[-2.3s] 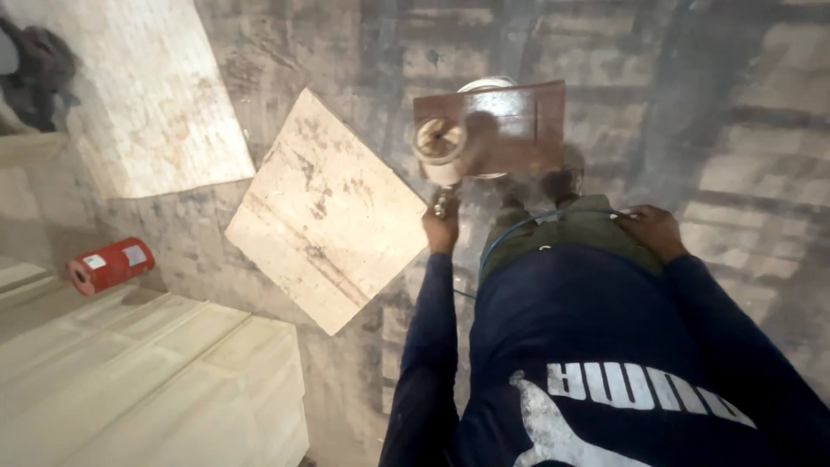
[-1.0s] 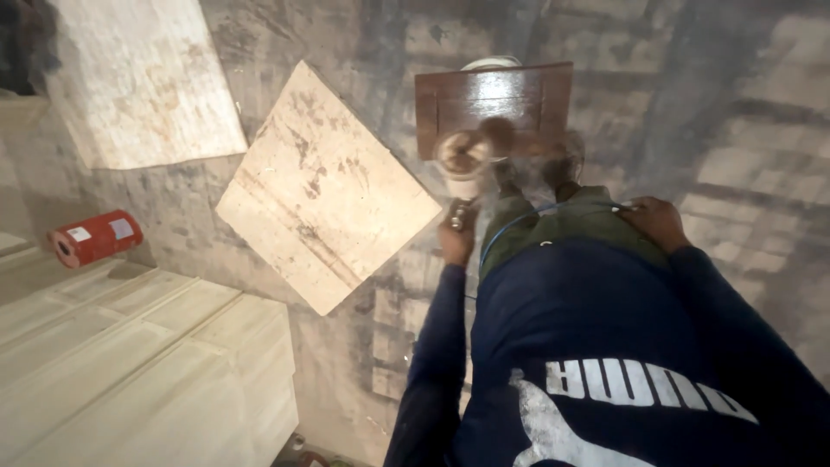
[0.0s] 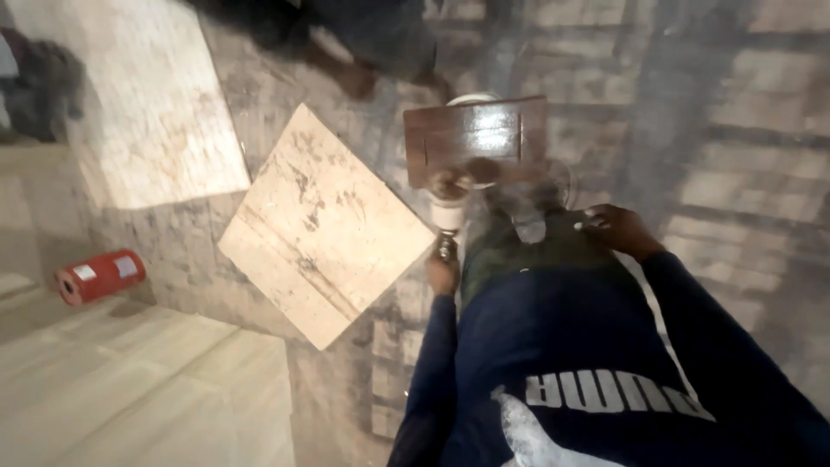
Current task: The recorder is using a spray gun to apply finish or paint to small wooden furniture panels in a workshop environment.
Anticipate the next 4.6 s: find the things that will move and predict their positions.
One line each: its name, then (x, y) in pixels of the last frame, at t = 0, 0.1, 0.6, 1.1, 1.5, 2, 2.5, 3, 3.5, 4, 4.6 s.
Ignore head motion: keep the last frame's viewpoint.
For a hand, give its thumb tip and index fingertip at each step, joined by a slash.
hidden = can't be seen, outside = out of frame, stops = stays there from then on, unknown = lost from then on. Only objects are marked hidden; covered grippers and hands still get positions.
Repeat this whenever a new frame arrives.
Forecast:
spray gun with paint cup: (447, 218) (473, 216) (520, 225) (694, 386) outside outside outside outside outside outside outside
round stained spray cup lid: (450, 184) (486, 185) (554, 212) outside outside outside outside outside outside hidden hidden
blue air hose: hidden hidden (483, 269) (587, 350) outside outside outside outside outside outside outside
left hand: (451, 242)/(443, 234) (463, 244)/(456, 234) (497, 238)/(504, 224) (655, 383)/(655, 373) outside outside outside outside outside outside outside
right hand: (582, 227)/(589, 212) (578, 225)/(584, 210) (580, 292)/(632, 249) outside outside outside outside outside outside outside outside

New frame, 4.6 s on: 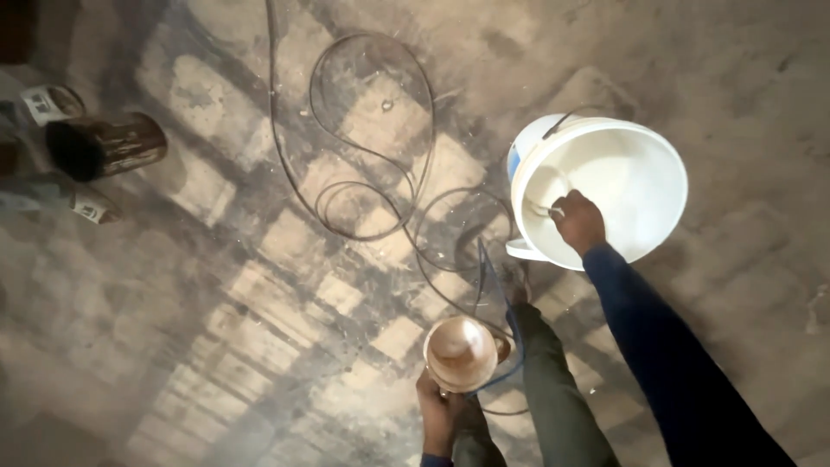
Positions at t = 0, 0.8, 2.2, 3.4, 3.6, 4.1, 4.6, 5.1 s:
spray gun with paint cup: (462, 358) (496, 278) (494, 243) outside outside (405, 442) outside (279, 435)
small white mug with yellow-green print: (546, 192) (633, 270) (570, 236) hidden hidden hidden hidden hidden
blue air hose: (514, 344) (402, 316) (411, 298) hidden hidden hidden hidden hidden
left hand: (457, 378)/(454, 364) (459, 302)/(473, 266) (470, 264)/(472, 231) outside outside (420, 459)/(403, 448) outside (289, 443)/(277, 431)
right hand: (550, 211)/(554, 207) (627, 334)/(632, 322) (602, 256)/(604, 245) unknown

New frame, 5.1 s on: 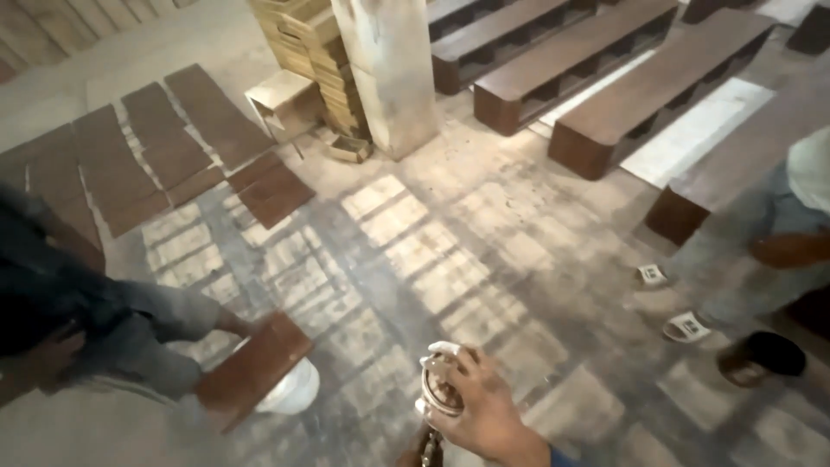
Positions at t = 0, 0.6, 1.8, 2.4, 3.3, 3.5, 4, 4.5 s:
spray gun with paint cup: (434, 418) (327, 358) outside outside (206, 453) outside (261, 406) outside
round stained spray cup lid: (444, 384) (275, 302) outside (171, 457) (196, 432) (154, 463) (254, 385) outside
blue air hose: hidden hidden outside (235, 450) (243, 434) (250, 435) (249, 429) (247, 428)
left hand: (431, 432)/(431, 415) (329, 373)/(323, 362) outside outside (221, 461)/(211, 463) outside (270, 419)/(265, 418) outside
right hand: (425, 409)/(425, 364) (260, 326)/(264, 286) (314, 403)/(320, 402) (253, 410)/(259, 410) (270, 391)/(271, 391) (275, 392)/(277, 393) (271, 392)/(273, 394) (266, 391)/(270, 393)

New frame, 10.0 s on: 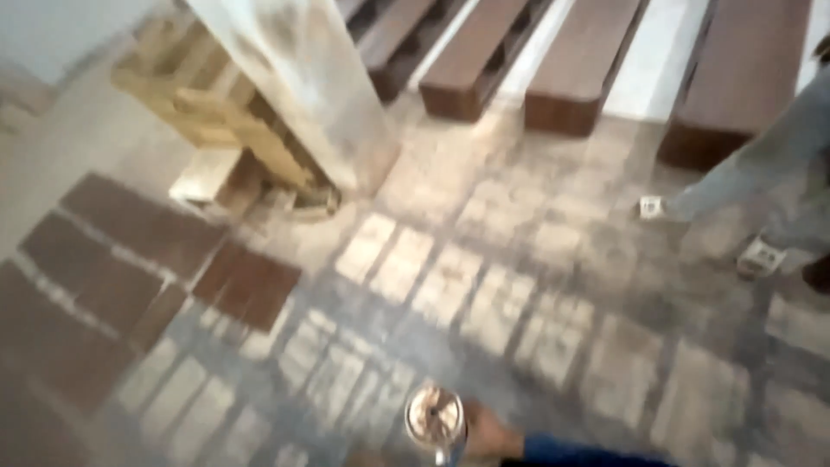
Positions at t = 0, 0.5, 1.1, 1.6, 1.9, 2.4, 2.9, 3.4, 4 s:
right hand: (438, 455)/(429, 420) (455, 450)/(442, 396) outside outside outside outside outside outside outside

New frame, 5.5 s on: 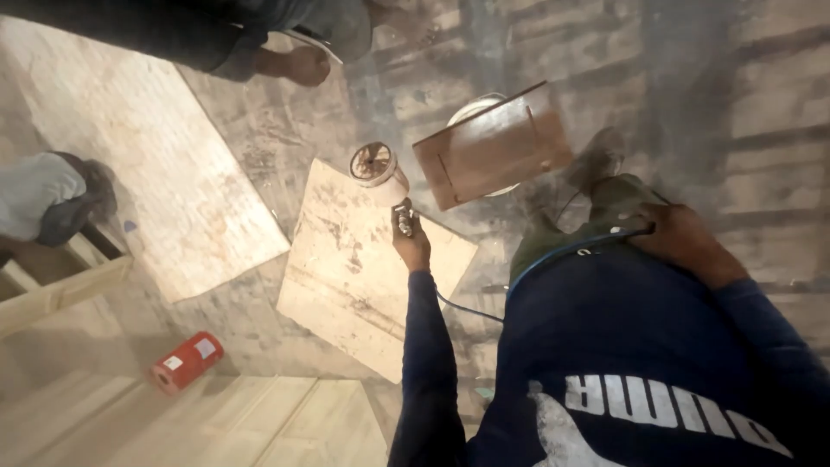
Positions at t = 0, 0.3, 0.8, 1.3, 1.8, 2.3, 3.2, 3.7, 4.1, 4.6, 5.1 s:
spray gun with paint cup: (390, 192) (475, 170) (411, 200) (505, 170) (403, 208) (512, 173) (524, 188) (419, 224) (538, 197) (442, 228) (407, 251)
round stained spray cup lid: (372, 162) (463, 137) (394, 171) (494, 136) (388, 181) (505, 137) (524, 153) (407, 196) (551, 163) (431, 199) (385, 230)
left hand: (416, 214)/(404, 202) (489, 202)/(485, 199) (436, 221)/(429, 209) (516, 203)/(508, 192) (428, 229)/(415, 220) (521, 207)/(519, 212) (529, 218)/(522, 209) (439, 247)/(422, 238) (527, 222)/(525, 211) (457, 250)/(444, 241) (435, 266)/(415, 260)
right hand: (629, 239)/(634, 217) (625, 239)/(629, 214) (627, 239)/(632, 215) (625, 236)/(628, 211) (624, 235)/(629, 210) (626, 237)/(634, 215) (630, 241)/(629, 217) (621, 238)/(626, 219) (625, 241)/(626, 219) (621, 239)/(630, 222) (610, 236)/(611, 213)

